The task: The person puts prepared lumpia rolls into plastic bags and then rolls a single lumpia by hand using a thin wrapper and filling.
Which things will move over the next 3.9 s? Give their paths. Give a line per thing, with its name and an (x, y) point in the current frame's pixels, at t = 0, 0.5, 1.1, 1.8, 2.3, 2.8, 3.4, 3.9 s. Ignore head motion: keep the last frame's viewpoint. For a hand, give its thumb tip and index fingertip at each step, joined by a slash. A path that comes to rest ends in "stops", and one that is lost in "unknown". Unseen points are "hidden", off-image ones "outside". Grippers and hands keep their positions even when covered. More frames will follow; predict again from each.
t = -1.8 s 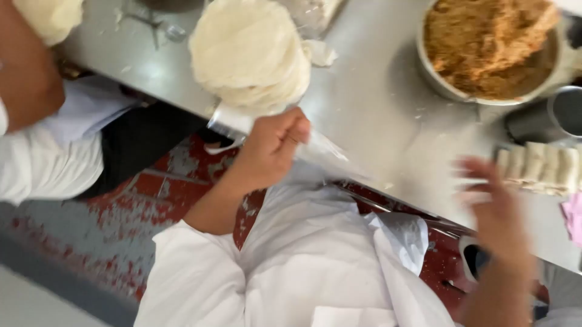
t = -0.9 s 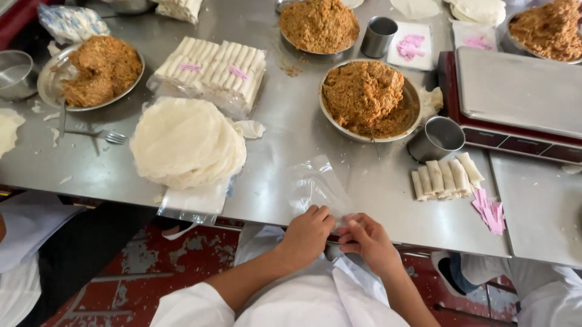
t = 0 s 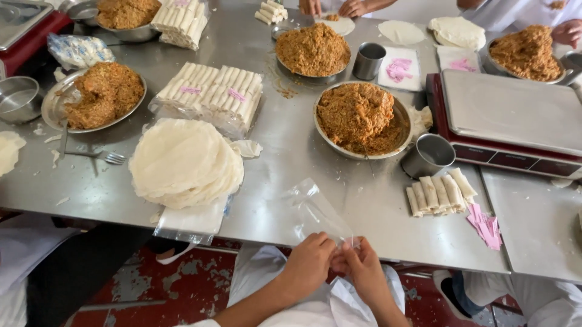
clear plastic bag: (316, 213) (322, 216) (330, 214) (341, 220) (349, 216) (369, 221) (333, 212) (312, 203)
left hand: (329, 252)/(328, 257) (335, 256)/(326, 263) (328, 253)/(328, 254) (348, 262)/(347, 267) (355, 255)/(354, 263) (342, 219)/(335, 204) (308, 178)/(301, 183) (332, 189)/(333, 179)
right hand: (345, 243)/(344, 249) (348, 256)/(352, 264) (345, 261)/(336, 252) (353, 246)/(341, 229) (342, 250)/(362, 207) (392, 244)/(382, 204) (436, 239)/(429, 222) (444, 203)/(455, 204)

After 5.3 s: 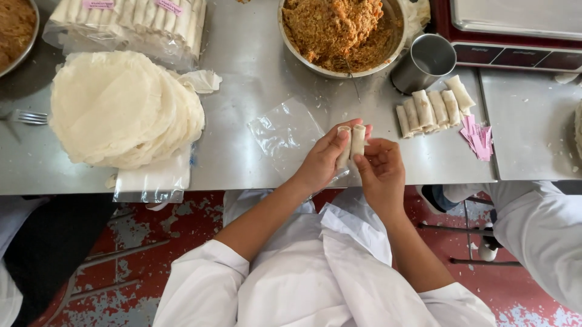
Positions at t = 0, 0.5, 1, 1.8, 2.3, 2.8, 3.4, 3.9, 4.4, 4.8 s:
lumpia roll: (343, 147) (346, 142) (342, 146) (344, 139) (343, 139) (338, 144) (346, 140) (344, 142) (343, 144) (361, 166)
lumpia roll: (358, 142) (356, 146) (354, 147) (356, 139) (354, 139) (348, 146) (357, 142) (355, 145) (354, 143) (367, 156)
lumpia roll: (460, 93) (460, 93) (456, 94) (373, 136) (364, 136) (357, 147) (369, 141) (367, 144) (364, 141) (374, 149)
lumpia roll: hidden hidden hidden hidden (451, 105) (449, 104) (382, 139) (381, 141) (374, 138) (382, 140)
left hand: (346, 130)/(361, 119) (363, 138)/(367, 128) (365, 146)/(360, 134) (363, 138)/(363, 120) (372, 143)/(369, 123) (362, 150)/(356, 136) (374, 135)/(369, 124) (369, 139)/(366, 128) (367, 135)/(361, 118) (364, 150)/(348, 115)
right hand: (357, 155)/(370, 144) (347, 164)/(357, 141) (462, 100)/(465, 101) (374, 151)/(385, 139) (358, 159)/(373, 132) (434, 110)/(451, 106) (394, 144)/(388, 135) (385, 156)/(393, 130) (356, 158)/(392, 124) (377, 166)/(394, 135)

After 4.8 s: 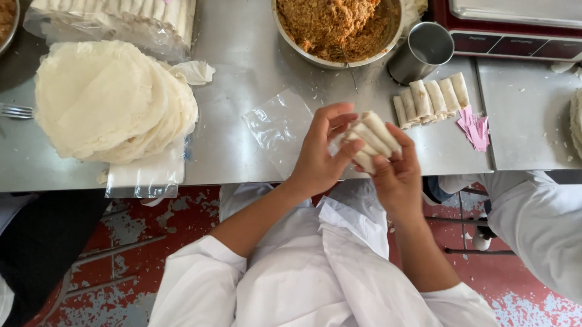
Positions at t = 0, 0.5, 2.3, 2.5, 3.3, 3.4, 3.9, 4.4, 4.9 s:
clear plastic bag: (282, 130) (299, 130) (354, 131) (360, 132) (362, 154) (358, 156) (353, 149) (355, 145) (354, 153)
lumpia roll: (360, 159) (347, 186) (352, 152) (342, 154) (339, 147) (332, 152) (319, 155) (312, 149) (312, 149)
lumpia roll: (366, 148) (353, 179) (360, 149) (352, 150) (347, 142) (339, 146) (325, 149) (319, 144) (319, 144)
lumpia roll: (373, 141) (360, 175) (368, 146) (361, 147) (355, 138) (345, 141) (332, 144) (325, 139) (325, 139)
lumpia roll: (381, 132) (366, 170) (374, 143) (370, 142) (362, 134) (352, 137) (340, 140) (332, 134) (332, 134)
left hand: (364, 142)/(347, 106) (326, 163)/(321, 168) (370, 181)/(368, 186) (382, 187)/(380, 190) (324, 165)/(335, 151) (309, 167)/(320, 148) (340, 185)/(359, 166) (344, 177)/(363, 155) (355, 191)/(351, 146)
right hand: (376, 158)/(393, 127) (368, 184)/(368, 163) (364, 177)/(361, 169) (366, 167)/(381, 179) (351, 160)/(343, 147) (345, 158)/(347, 133) (343, 180)/(343, 137) (336, 166)/(334, 131) (436, 136)/(429, 145)

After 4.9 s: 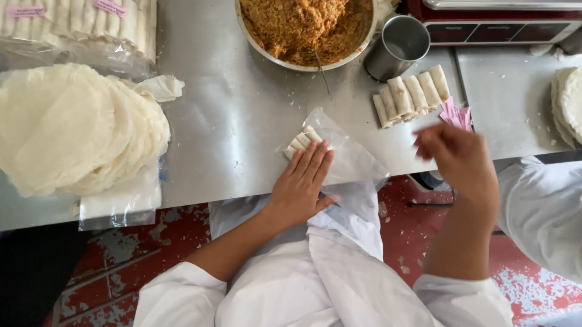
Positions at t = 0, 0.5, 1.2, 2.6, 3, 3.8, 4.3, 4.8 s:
clear plastic bag: (336, 156) (336, 156) (336, 156) (336, 156) (336, 156) (336, 156) (336, 156) (316, 152)
lumpia roll: (398, 95) (408, 88) (336, 152) (341, 150) (344, 154) (415, 45) (430, 81) (351, 158)
lumpia roll: (428, 91) (428, 91) (429, 86) (354, 146) (346, 143) (422, 36) (436, 72) (375, 104)
left hand: (341, 197)/(332, 151) (330, 161)/(332, 136) (341, 157)/(332, 131) (345, 149)/(338, 115) (330, 149)/(325, 116) (271, 160)/(271, 163) (366, 190)/(363, 174) (381, 178)/(378, 178)
right hand: (418, 135)/(412, 145) (402, 102)/(402, 107) (434, 93)/(440, 101) (348, 158)/(360, 130) (340, 158)/(355, 128) (424, 42)/(421, 21) (433, 87)/(443, 74) (367, 197)/(370, 180)

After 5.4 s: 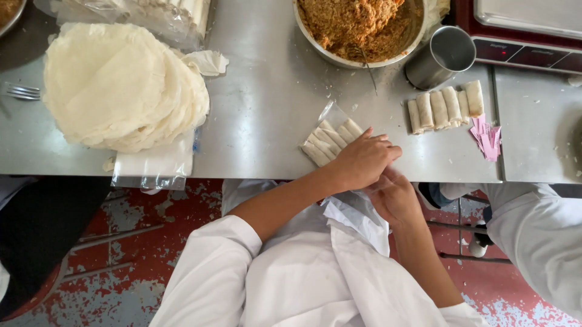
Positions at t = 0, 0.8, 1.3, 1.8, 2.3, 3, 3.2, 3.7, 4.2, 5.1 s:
clear plastic bag: (347, 145) (354, 149) (353, 132) (347, 128) stops
lumpia roll: (346, 135) (341, 128) (345, 103) stops
lumpia roll: (355, 129) (347, 121) (354, 99) stops
lumpia roll: hidden hidden hidden (426, 110) (426, 110) (440, 103) (404, 115) (402, 124) (399, 122) (379, 133)
lumpia roll: hidden hidden hidden (456, 102) (456, 102) (456, 102) (456, 102) (446, 105) (367, 133) (369, 131)
left hand: (386, 162)/(391, 160) (334, 134)/(323, 121) (349, 133)/(352, 108) (354, 157)/(365, 117) (355, 157)/(366, 119) (372, 137)/(379, 118) (374, 141)/(380, 122) (370, 141)/(379, 132) (371, 126)/(378, 124) (383, 128)/(389, 118)
right hand: (371, 175)/(366, 158) (365, 165)/(355, 144) (345, 151)/(336, 128) (487, 117)/(480, 116) (459, 106)/(459, 112) (436, 114)/(438, 118) (403, 125)/(415, 127) (444, 119)/(454, 121) (396, 133)/(402, 133) (366, 152)/(386, 128)

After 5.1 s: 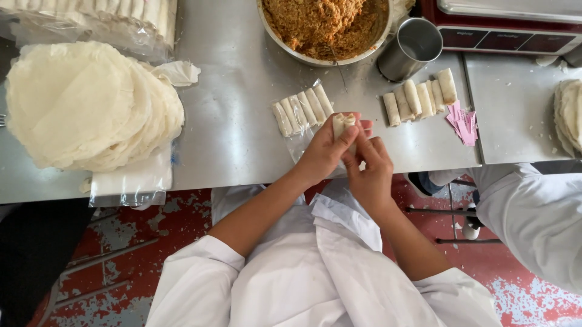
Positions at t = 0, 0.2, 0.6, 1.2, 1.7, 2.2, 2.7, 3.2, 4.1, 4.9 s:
lumpia roll: (349, 130) (337, 125) (346, 127) (346, 129) (340, 138) (345, 125) (344, 127) (365, 152) (318, 145) (319, 147)
lumpia roll: (339, 129) (327, 123) (334, 125) (336, 129) (331, 134) (334, 122) (333, 126) (359, 163) (309, 149) (311, 154)
lumpia roll: (391, 109) (391, 109) (371, 119) (356, 126) (349, 140) (356, 125) (355, 124) (374, 146) (325, 141) (326, 144)
lumpia roll: (412, 97) (412, 97) (412, 97) (412, 97) (412, 96) (370, 117) (363, 118) (381, 137) (333, 139) (332, 140)
left hand: (355, 124)/(361, 114) (346, 120)/(344, 116) (353, 123)/(347, 114) (367, 129)/(362, 126) (360, 144)/(351, 141) (359, 120)/(351, 118) (361, 120)/(348, 96) (348, 143)/(341, 117) (333, 175)/(332, 176) (314, 149)/(325, 133)
right hand: (342, 150)/(360, 123) (365, 127)/(376, 115) (375, 125)/(375, 128) (354, 146)/(365, 121) (398, 102)/(411, 99) (363, 126)/(378, 120) (341, 143)/(372, 98) (382, 161)/(389, 134) (326, 169)/(336, 145) (312, 169)/(320, 135)

